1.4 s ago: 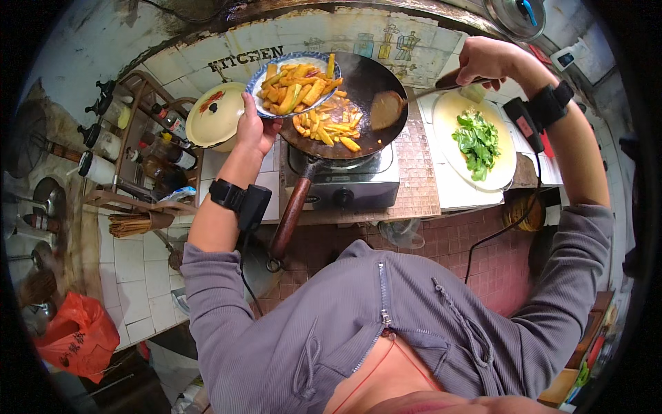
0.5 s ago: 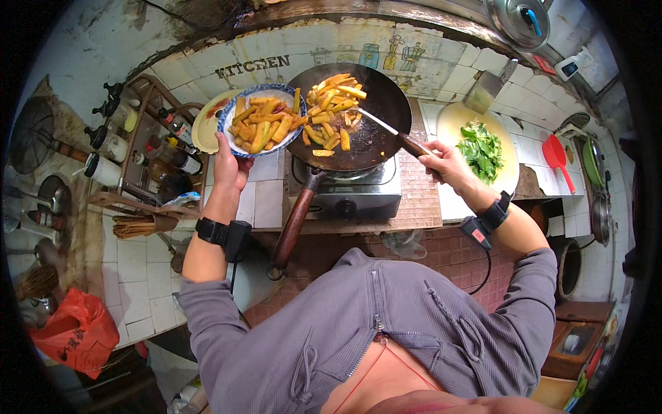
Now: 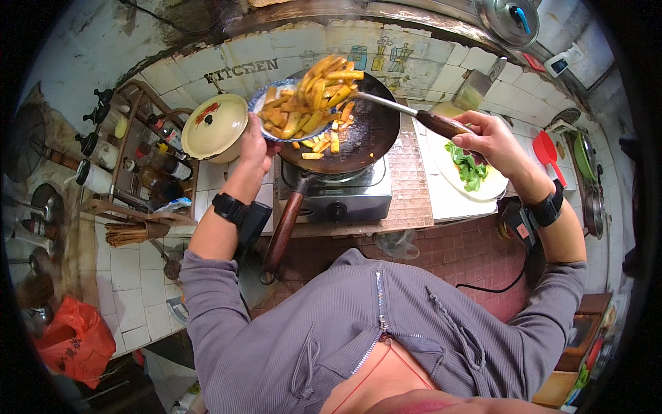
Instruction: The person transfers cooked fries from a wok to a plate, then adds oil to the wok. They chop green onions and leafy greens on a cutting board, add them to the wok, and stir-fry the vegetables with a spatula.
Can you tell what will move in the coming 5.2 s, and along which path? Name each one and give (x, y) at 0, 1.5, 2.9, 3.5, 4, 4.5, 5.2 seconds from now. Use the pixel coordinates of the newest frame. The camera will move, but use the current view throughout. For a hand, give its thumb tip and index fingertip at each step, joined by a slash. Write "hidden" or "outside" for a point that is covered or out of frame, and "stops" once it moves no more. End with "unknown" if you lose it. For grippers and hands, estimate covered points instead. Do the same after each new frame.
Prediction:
blue-rimmed plate of fries: (293, 111) (271, 114) (310, 113) (313, 112) (277, 113) (261, 119) (262, 129)
metal spatula with wooden handle: (391, 105) (411, 105) (394, 106) (386, 93) (409, 124) (387, 136) (354, 121)
left hand: (249, 111)/(271, 117) (222, 119)/(245, 119) (263, 113)/(287, 117) (265, 108)/(289, 113) (225, 118)/(251, 120) (213, 128)/(235, 123) (213, 137)/(236, 137)
right hand: (452, 139)/(450, 129) (456, 102)/(457, 92) (455, 146)/(451, 128) (464, 140)/(458, 114) (454, 106)/(458, 108) (436, 122)/(441, 135) (393, 152)/(396, 136)

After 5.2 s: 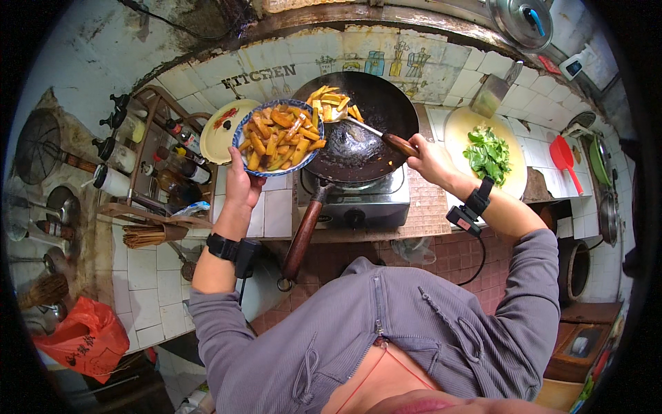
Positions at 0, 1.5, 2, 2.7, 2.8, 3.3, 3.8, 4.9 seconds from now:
blue-rimmed plate of fries: (278, 137) (315, 125) (270, 136) (291, 141) (293, 140) (322, 125) (316, 122) (299, 120)
metal spatula with wooden handle: (370, 128) (410, 82) (406, 119) (397, 100) (399, 99) (405, 109) (398, 86) (395, 129)
left hand: (229, 145)/(252, 144) (263, 129)/(289, 128) (221, 144)/(244, 142) (239, 146)/(263, 145) (243, 145)/(266, 144) (273, 124)/(299, 128) (267, 123)/(294, 125) (246, 120)/(270, 120)
right hand: (409, 161)/(412, 144) (492, 137)/(489, 113) (454, 126)/(450, 112) (455, 149)/(453, 127) (460, 148)/(459, 124) (488, 155)/(481, 127) (494, 135)/(481, 111) (433, 151)/(437, 135)

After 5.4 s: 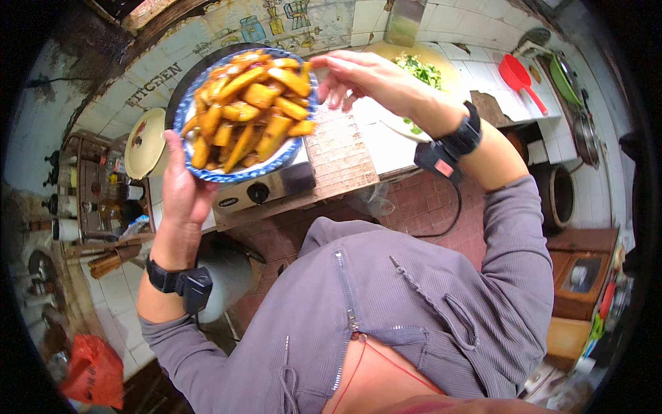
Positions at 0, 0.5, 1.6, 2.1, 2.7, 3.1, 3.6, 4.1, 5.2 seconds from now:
blue-rimmed plate of fries: (246, 114) (392, 135) (353, 148) stops
metal spatula with wooden handle: (260, 92) (264, 93) (254, 95) (210, 77) (246, 100) (354, 136) (380, 147) (410, 153) (409, 157)
black wok with wooden handle: (202, 75) (202, 75) (202, 75) (185, 118) (204, 115) (280, 113) (327, 115) (317, 114) (245, 102)
left hand: (169, 131)/(209, 118) (342, 136)/(363, 137) (222, 251)/(234, 234) (195, 223)/(221, 205) (241, 240)/(240, 222) (308, 248)/(298, 231) (334, 244)/(327, 234) (328, 239)/(320, 229) (284, 235)/(274, 222)
right hand: (335, 64)/(314, 70) (434, 121)/(422, 113) (329, 94)/(332, 85) (282, 79)/(278, 56) (358, 121)/(322, 96) (426, 145)/(405, 131) (432, 154)/(421, 140) (456, 160)/(445, 148) (447, 202)/(444, 177)

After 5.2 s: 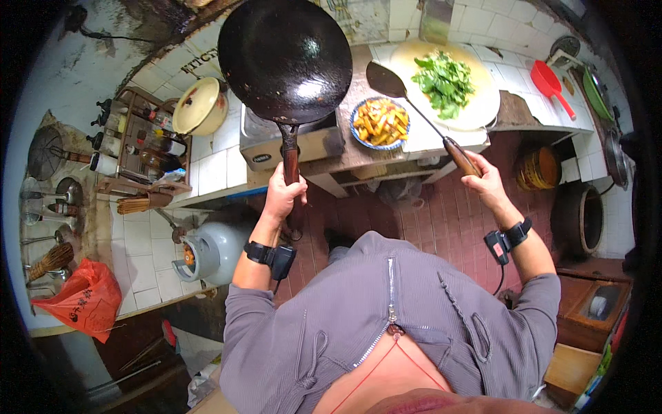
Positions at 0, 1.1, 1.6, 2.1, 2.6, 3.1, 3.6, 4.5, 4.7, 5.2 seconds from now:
metal spatula with wooden handle: (424, 118) (259, 75) (252, 75) (273, 96) (282, 81) (226, 72) (178, 90) (198, 103) (184, 111) (193, 80)
black wok with wooden handle: (286, 60) (258, 76) (270, 74) stops
cream enamel lid with red flowers: (195, 105) (195, 105) (201, 103) (208, 99) (198, 133) (223, 169) stops
small metal oil ladle: hidden hidden hidden hidden hidden (184, 124) (185, 124) (165, 110) (154, 104) (163, 79)
left hand: (305, 183)/(298, 171) (276, 155)/(284, 155) (202, 99)/(199, 93) (201, 91)/(200, 90) (188, 128)/(189, 125) (222, 167)/(223, 163) (193, 133)/(189, 140) (167, 117)/(169, 121) (154, 111)/(156, 114) (158, 85)/(161, 87)
right hand: (465, 176)/(463, 151) (291, 98)/(290, 103) (263, 113)/(275, 111) (282, 138)/(292, 139) (301, 119)/(310, 118) (244, 105)/(255, 101) (185, 115)/(197, 112) (199, 128)/(206, 129) (192, 128)/(195, 131) (207, 102)/(213, 105)

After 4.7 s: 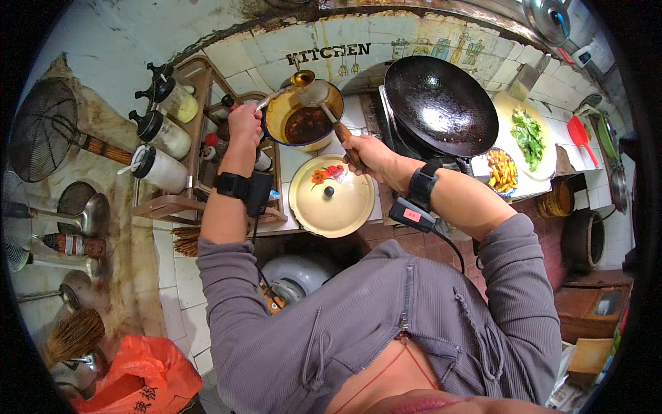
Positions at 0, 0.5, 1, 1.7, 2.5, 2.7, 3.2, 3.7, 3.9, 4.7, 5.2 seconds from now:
metal spatula with wooden handle: (330, 116) (417, 90) (486, 124) (481, 128) (481, 123) (466, 110) (339, 101) (442, 110) (480, 123) (460, 119) (454, 124)
small metal oil ladle: (282, 90) (351, 61) (428, 85) (312, 83) (291, 124) (284, 108) (274, 77) (365, 74) (396, 92) (367, 84) (292, 123)
left hand: (254, 101)/(257, 107) (306, 64)/(309, 69) (391, 99)/(391, 94) (278, 109)/(282, 111) (268, 135)/(273, 139) (254, 118)/(260, 125) (223, 90)/(227, 93) (309, 74)/(312, 76) (351, 84)/(354, 88) (320, 96)/(323, 97) (267, 124)/(270, 136)
right hand: (345, 144)/(346, 149) (448, 130)/(440, 133) (498, 170)/(501, 166) (509, 169)/(500, 168) (510, 171)/(501, 168) (502, 163)/(493, 157) (377, 125)/(374, 136) (477, 151)/(471, 152) (500, 162)/(502, 164) (486, 145)/(479, 152) (493, 156)/(489, 165)

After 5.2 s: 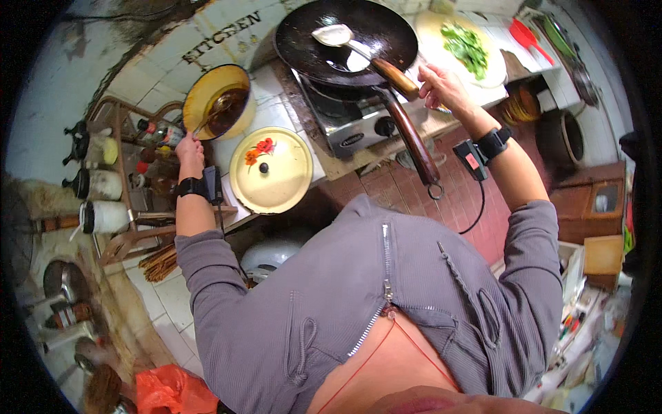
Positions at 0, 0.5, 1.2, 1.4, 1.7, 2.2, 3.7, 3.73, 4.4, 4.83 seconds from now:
cream enamel lid with red flowers: (270, 170) (269, 170) (268, 163) (239, 119) (225, 97) (221, 93) hidden hidden hidden hidden
left hand: (187, 128)/(193, 139) (277, 170)/(266, 163) (263, 157)/(253, 150) (230, 115)/(222, 109) (213, 93)/(209, 91) (210, 97)/(196, 93) (309, 282)/(294, 268) (308, 283)/(293, 269) (310, 265)/(299, 259) (316, 249)/(307, 243)
right hand: (419, 73)/(419, 84) (387, 136)/(392, 136) (405, 136)/(403, 146) (424, 148)/(422, 158) (444, 189)/(443, 199) (456, 215)/(455, 223) (421, 171)/(420, 172) (416, 170)/(415, 171) (405, 158)/(403, 160) (406, 166)/(407, 165)

